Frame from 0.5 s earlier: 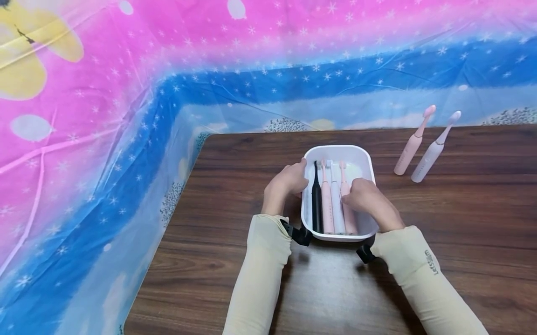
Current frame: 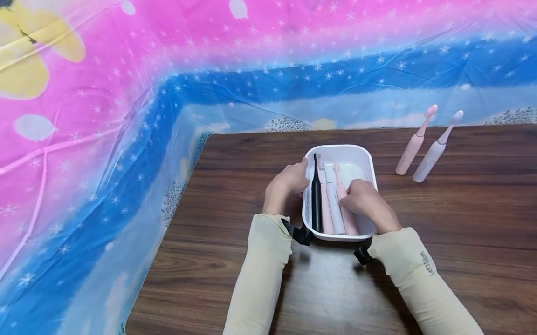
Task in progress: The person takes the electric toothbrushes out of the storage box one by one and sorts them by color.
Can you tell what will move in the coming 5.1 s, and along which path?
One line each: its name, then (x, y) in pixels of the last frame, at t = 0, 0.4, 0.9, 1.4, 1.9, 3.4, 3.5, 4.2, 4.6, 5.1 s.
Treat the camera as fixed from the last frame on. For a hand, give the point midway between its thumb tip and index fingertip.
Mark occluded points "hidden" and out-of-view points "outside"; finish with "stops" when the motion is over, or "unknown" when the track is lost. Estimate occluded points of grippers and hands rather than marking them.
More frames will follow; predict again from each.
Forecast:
pink electric toothbrush: (344, 200) (344, 195) (345, 185) (350, 177) (357, 169) (401, 143) (403, 145) (403, 154) (401, 157) (400, 159)
right hand: (339, 201) (336, 191) (338, 182) (342, 175) (348, 166) (389, 146) (390, 148) (391, 157) (390, 160) (390, 162)

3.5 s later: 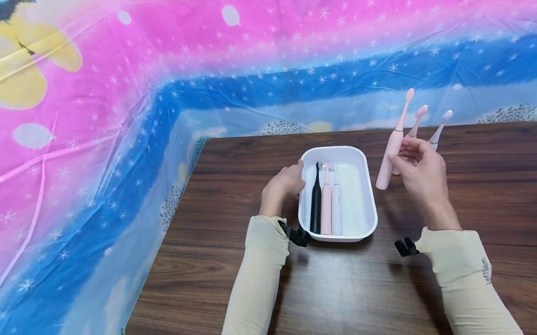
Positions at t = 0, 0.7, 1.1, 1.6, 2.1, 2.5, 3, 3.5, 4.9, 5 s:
pink electric toothbrush: (394, 145) (395, 154) (394, 157) (393, 159) (393, 164) stops
right hand: (383, 148) (384, 158) (384, 160) (383, 163) (383, 167) (383, 168) (386, 168) (391, 170) (352, 183) (349, 183)

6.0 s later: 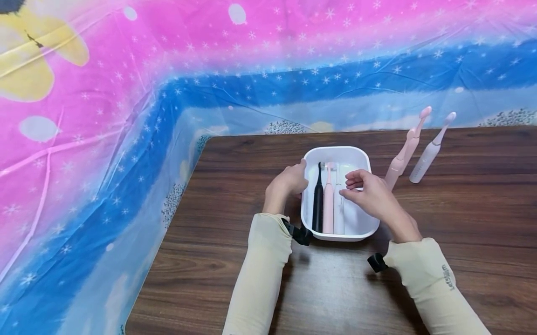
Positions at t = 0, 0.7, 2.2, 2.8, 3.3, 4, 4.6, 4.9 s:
white electric toothbrush: (339, 200) (339, 200) (338, 200) (338, 200) (335, 195) (338, 181) (346, 175) (351, 173)
right hand: (335, 184) (331, 190) (331, 201) (332, 201) (329, 193) (332, 179) (339, 175) (343, 175)

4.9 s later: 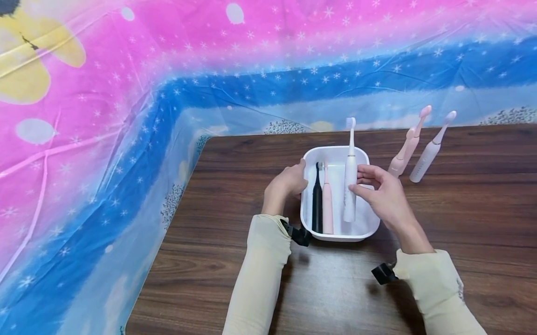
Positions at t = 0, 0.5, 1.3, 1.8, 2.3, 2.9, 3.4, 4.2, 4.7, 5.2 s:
white electric toothbrush: (351, 173) (364, 172) (420, 164) (429, 168) (426, 171) (425, 171) (423, 171) stops
right hand: (343, 175) (355, 177) (404, 172) (414, 176) (411, 176) (410, 177) (411, 177) (411, 180) (413, 177) (423, 175)

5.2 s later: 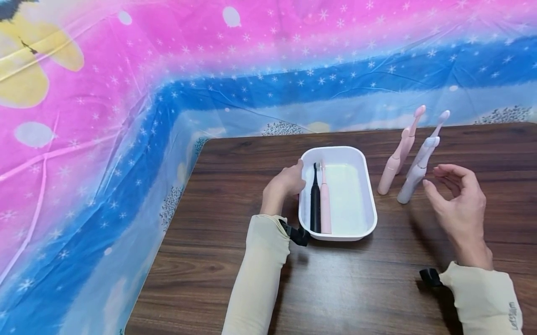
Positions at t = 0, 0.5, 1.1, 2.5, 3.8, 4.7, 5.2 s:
right hand: (418, 174) (422, 173) (388, 177) (327, 180) (318, 195) stops

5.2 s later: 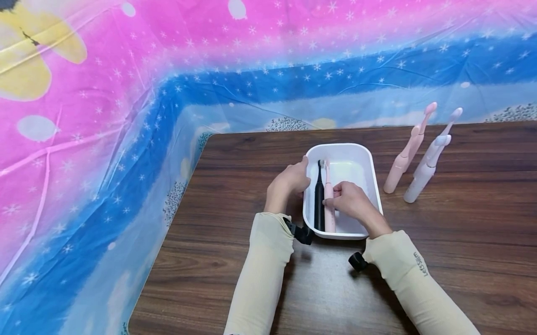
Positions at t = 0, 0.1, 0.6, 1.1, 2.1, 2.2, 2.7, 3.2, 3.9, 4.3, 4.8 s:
pink electric toothbrush: (329, 196) (329, 196) (330, 195) (334, 190) (342, 174) (342, 173) (349, 168) (360, 168) (384, 163) (396, 163) (412, 165)
right hand: (321, 197) (321, 196) (322, 193) (326, 187) (335, 174) (336, 173) (342, 169) (352, 168) (374, 167) (386, 168) (399, 169)

